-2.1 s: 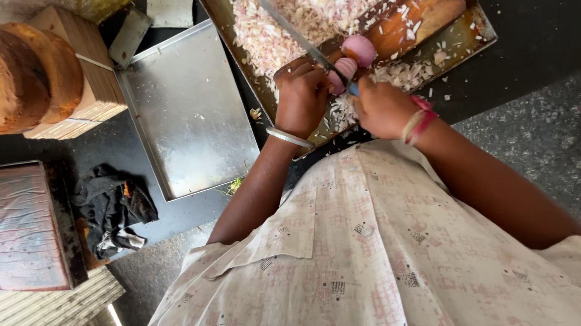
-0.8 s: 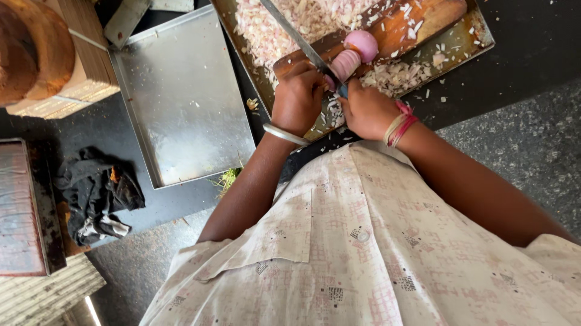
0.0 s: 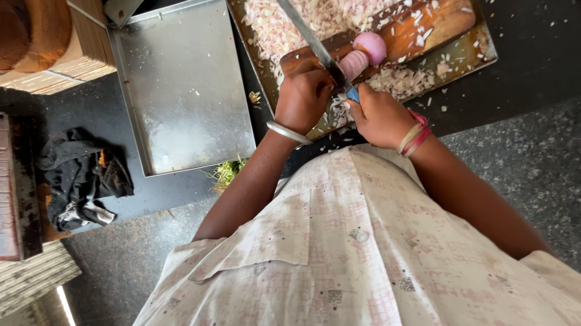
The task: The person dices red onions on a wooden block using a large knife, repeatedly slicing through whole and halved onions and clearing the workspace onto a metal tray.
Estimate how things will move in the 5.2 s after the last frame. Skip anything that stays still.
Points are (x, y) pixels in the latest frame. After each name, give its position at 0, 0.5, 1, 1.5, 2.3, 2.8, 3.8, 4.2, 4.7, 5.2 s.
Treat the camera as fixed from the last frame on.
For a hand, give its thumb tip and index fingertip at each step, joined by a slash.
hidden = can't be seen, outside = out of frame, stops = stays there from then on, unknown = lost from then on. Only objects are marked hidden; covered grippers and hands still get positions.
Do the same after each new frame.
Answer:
long knife with blue handle: (318, 49) (361, 34) (346, 26) (357, 16) (352, 34) (348, 31) (350, 36) outside (381, 25) (371, 28)
sliced red onion half: (350, 66) (352, 61) (361, 55) (367, 58) (385, 53) (385, 49) (386, 49) (384, 54) (378, 57) (375, 55)
left hand: (328, 85)/(329, 81) (346, 78)/(341, 68) (345, 71)/(332, 45) (340, 74)/(346, 60) (352, 74)/(355, 67) (350, 71)/(353, 62) (348, 74)/(349, 66) (400, 76)/(377, 40) (376, 70)/(373, 45) (375, 72)/(371, 53)
right hand: (350, 103)/(364, 100) (376, 88)/(385, 84) (385, 88)/(397, 86) (398, 86)/(410, 83) (387, 88)/(401, 82) (382, 88)/(398, 80) (388, 88)/(401, 88) (437, 85)/(441, 85) (411, 94)/(424, 93) (396, 98)/(411, 94)

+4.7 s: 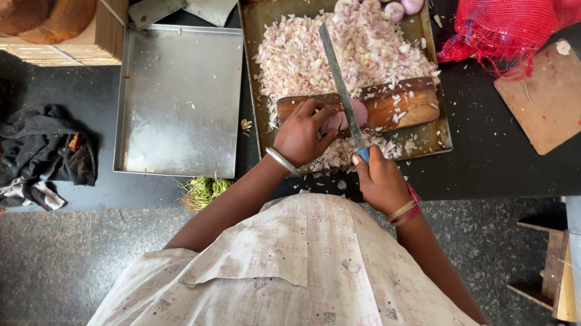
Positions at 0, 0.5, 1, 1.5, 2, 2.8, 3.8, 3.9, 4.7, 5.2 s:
long knife with blue handle: (344, 97) (337, 96) (326, 100) (332, 102) (334, 93) (328, 96) (320, 99) (318, 97) (321, 92) (317, 97)
left hand: (333, 131)/(334, 111) (332, 133)/(331, 117) (332, 133)/(330, 119) (329, 131)/(337, 116) (331, 124)/(331, 115) (326, 131)/(328, 124) (318, 128)/(319, 124) (318, 130)/(317, 125) (318, 118)/(320, 110) (312, 121)/(318, 112)
right hand: (357, 158)/(367, 159) (346, 158)/(358, 157) (338, 160)/(351, 155) (348, 158)/(359, 153) (348, 155)/(357, 154) (344, 150)/(356, 143) (336, 151)/(349, 144) (334, 154)/(349, 148) (332, 146)/(347, 142) (330, 140)/(343, 135)

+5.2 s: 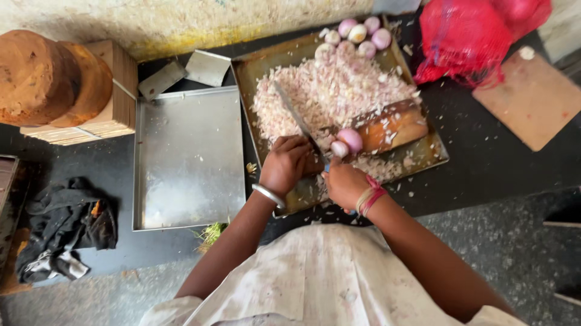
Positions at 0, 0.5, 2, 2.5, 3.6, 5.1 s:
long knife with blue handle: (307, 132) (350, 118) (307, 134) (358, 126) (320, 129) (324, 131)
sliced red onion half: (337, 149) (331, 142) (328, 147) (328, 148) stops
left hand: (306, 154)/(309, 146) (315, 144)/(333, 124) (305, 156)/(306, 149) (340, 155)/(325, 126) (323, 158)/(325, 150) (324, 158)/(324, 154)
right hand: (326, 169)/(338, 163) (359, 178)/(364, 182) (323, 168)/(334, 167) (365, 178)/(372, 179) (343, 165)/(352, 157) (345, 171)/(356, 170)

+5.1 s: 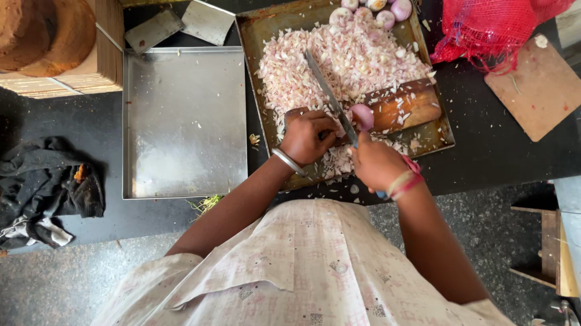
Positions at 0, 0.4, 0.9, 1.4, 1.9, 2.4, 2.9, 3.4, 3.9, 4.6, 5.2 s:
long knife with blue handle: (337, 108) (336, 106) (335, 109) (344, 101) (330, 110) (341, 100) (326, 109) (351, 102) (360, 116) (339, 108) (337, 111)
sliced red onion half: (338, 129) (340, 125) (341, 126) (332, 124) (338, 121) (331, 124) (331, 129) (330, 122) (346, 119) (337, 130) (336, 132)
left hand: (333, 136)/(334, 131) (334, 136)/(335, 130) (332, 138)/(333, 131) (320, 130)/(327, 112) (328, 133)/(328, 124) (321, 141)/(324, 123) (318, 132)/(320, 127) (315, 132)/(319, 120) (347, 122)/(339, 101) (332, 137)/(334, 129) (327, 139)/(331, 131)
right hand: (353, 152)/(364, 152) (348, 151)/(359, 150) (344, 156)/(356, 156) (350, 147)/(352, 145) (340, 154)/(352, 157) (350, 147)/(355, 147) (337, 145)/(349, 144) (357, 151)/(360, 150) (364, 158)/(366, 163) (347, 152)/(359, 152) (351, 151)/(363, 149)

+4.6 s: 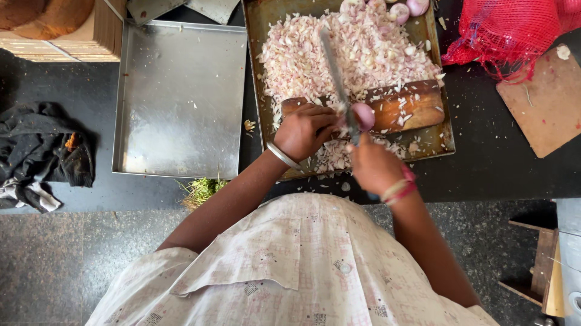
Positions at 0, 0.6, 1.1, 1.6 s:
long knife with blue handle: (344, 100) (343, 103) (332, 101) (346, 100)

